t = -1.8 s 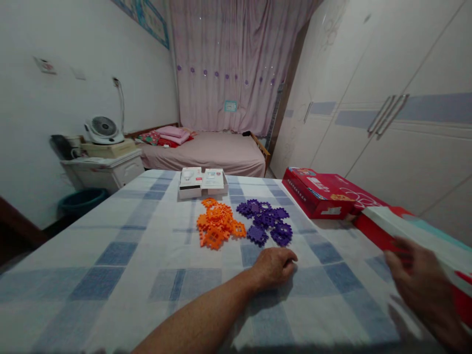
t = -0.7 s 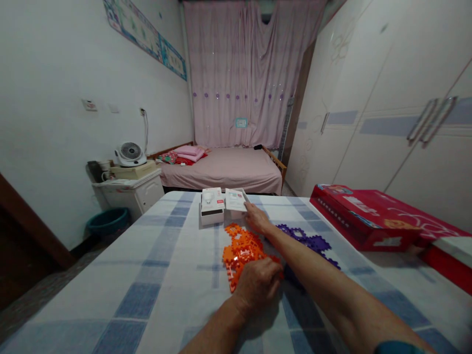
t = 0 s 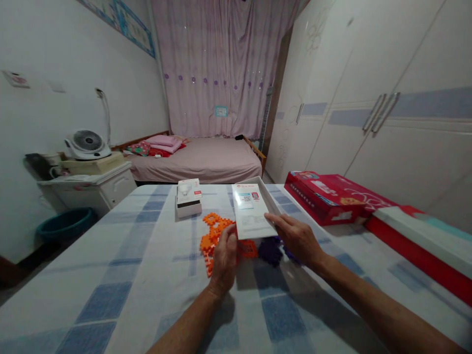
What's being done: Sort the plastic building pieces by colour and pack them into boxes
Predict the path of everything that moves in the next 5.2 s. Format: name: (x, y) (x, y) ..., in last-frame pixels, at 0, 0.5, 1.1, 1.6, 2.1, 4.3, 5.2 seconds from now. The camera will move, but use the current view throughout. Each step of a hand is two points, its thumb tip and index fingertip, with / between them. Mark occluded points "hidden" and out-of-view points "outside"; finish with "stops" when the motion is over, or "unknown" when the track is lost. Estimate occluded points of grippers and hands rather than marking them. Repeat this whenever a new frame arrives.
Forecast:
white card with QR code: (251, 210) (247, 239) (180, 211) (189, 220) (192, 219) hidden (196, 218)
long white open box: (264, 206) (314, 234) (391, 263) (406, 267) stops
bunch of purple building pieces: (276, 250) (276, 250) (276, 250) (276, 250) (272, 235) (271, 241) (271, 243)
left hand: (235, 233)/(239, 228) (243, 243)/(239, 235) (187, 221)/(180, 223) (189, 226)/(185, 225) (191, 223)/(189, 220) unknown
right hand: (276, 227)/(266, 217) (355, 276)/(341, 266) (433, 293)/(421, 288) (336, 253)/(334, 230) (269, 235)/(274, 217) (369, 229)/(377, 225) (295, 256)/(288, 245)

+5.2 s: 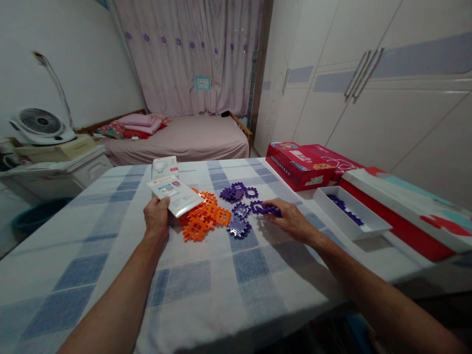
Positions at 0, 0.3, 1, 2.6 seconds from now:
bunch of purple building pieces: (247, 209) (241, 217) (240, 222) (356, 197)
right hand: (265, 217)/(260, 208) (240, 220)/(242, 218) (235, 232)/(239, 212) (348, 194)/(356, 189)

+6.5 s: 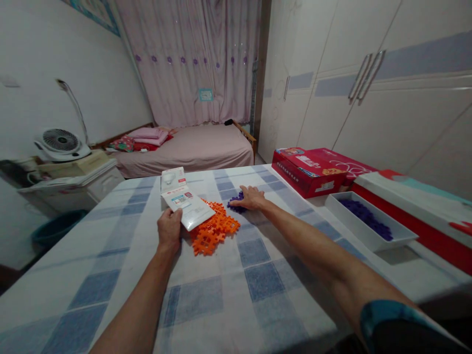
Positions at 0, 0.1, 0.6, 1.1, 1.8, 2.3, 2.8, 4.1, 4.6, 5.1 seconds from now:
white card with QR code: (188, 206) (188, 207) (188, 207) (188, 206) (188, 206) (188, 206) (188, 207) (208, 200) (227, 207) (290, 186)
bunch of purple building pieces: (238, 202) (237, 202) (243, 214) (246, 219) (362, 195) (371, 218) stops
left hand: (182, 209)/(182, 208) (182, 210)/(183, 207) (183, 210)/(183, 207) (183, 210)/(183, 208) (182, 210)/(182, 208) (182, 210)/(182, 209) (183, 210)/(183, 207) (200, 207)/(197, 204) (225, 217)/(219, 208) (227, 223)/(228, 218)
right hand: (229, 203)/(241, 188) (228, 204)/(238, 190) (235, 216)/(235, 198) (246, 223)/(240, 209) (352, 196)/(359, 185) (269, 208)/(270, 199) (250, 231)/(252, 220) (318, 204)/(323, 186) (231, 232)/(242, 197) (281, 218)/(298, 182)

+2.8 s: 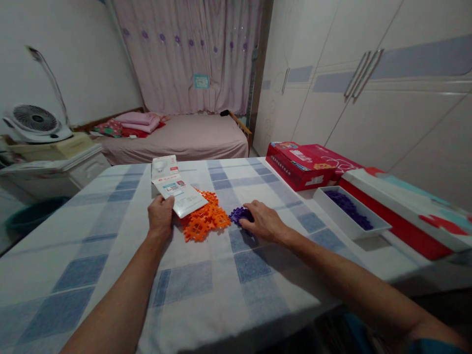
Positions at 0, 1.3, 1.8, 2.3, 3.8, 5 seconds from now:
white card with QR code: (180, 195) (200, 189) (219, 195) (280, 177) (354, 210) (354, 210)
white card with light bulb picture: (164, 166) (164, 166) (164, 166) (164, 166) (164, 166) (249, 190)
white open box with grey interior: hidden (171, 183) (171, 183) (171, 183) (168, 180) (253, 218)
left hand: (175, 198)/(175, 196) (193, 195)/(190, 192) (218, 205)/(212, 197) (219, 211)/(220, 206) (176, 185)/(170, 176) (232, 217)/(240, 219)
right hand: (242, 220)/(244, 210) (307, 196)/(313, 179) (223, 219)/(236, 186) (272, 207)/(290, 173) (280, 210)/(275, 197) (269, 206)/(265, 195)

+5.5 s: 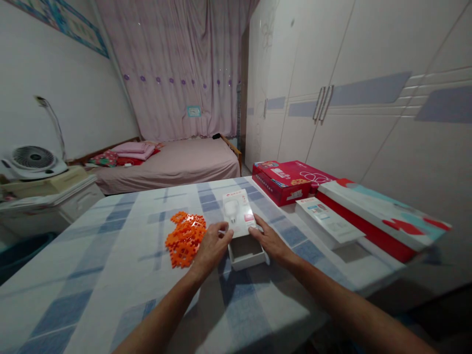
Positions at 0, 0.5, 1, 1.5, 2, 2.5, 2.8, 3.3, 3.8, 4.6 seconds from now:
white card with light bulb picture: (238, 213) (199, 192) (137, 216) (159, 211) (160, 210) (163, 211) (163, 211) (155, 212) (157, 212) (163, 210)
white open box with grey interior: (246, 247) (244, 238) (237, 239) stops
bunch of orange building pieces: (186, 238) (186, 238) (186, 238) (183, 237) (186, 238) (220, 221) (245, 235) (245, 245) (188, 235) (245, 235)
left hand: (233, 230)/(230, 226) (194, 216)/(192, 209) (153, 227)/(151, 225) (171, 225)/(167, 226) (169, 224)/(167, 222) (170, 224)/(168, 222) (169, 225)/(168, 221) (166, 224)/(163, 225) (169, 222)/(166, 222) (170, 224)/(170, 219)
right hand: (250, 229)/(246, 216) (250, 229)/(249, 216) (244, 222)/(242, 207) (179, 261)/(184, 228) (192, 245)/(188, 236) (218, 213)/(217, 210) (242, 220)/(241, 217) (197, 235)/(197, 213) (188, 240)/(192, 220) (235, 223)/(234, 220)

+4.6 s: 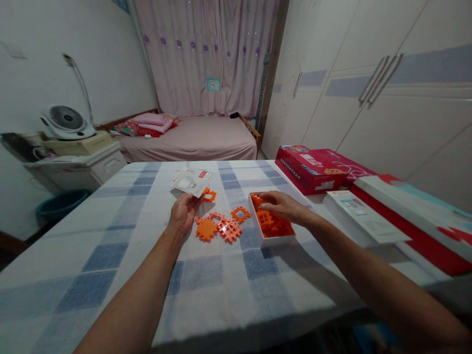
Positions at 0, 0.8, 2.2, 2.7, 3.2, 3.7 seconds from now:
white card with light bulb picture: (192, 181) (193, 183) (186, 183) (185, 184) (184, 183) (181, 182)
left hand: (194, 196)/(194, 191) (195, 195)/(195, 192) (189, 194)/(189, 193) (189, 195)/(187, 194) (188, 195)/(186, 194) (186, 194)/(183, 195)
right hand: (262, 204)/(259, 202) (261, 202)/(259, 202) (274, 198)/(270, 195) (266, 213)/(256, 215) (268, 201)/(257, 201) (261, 202)/(256, 199)

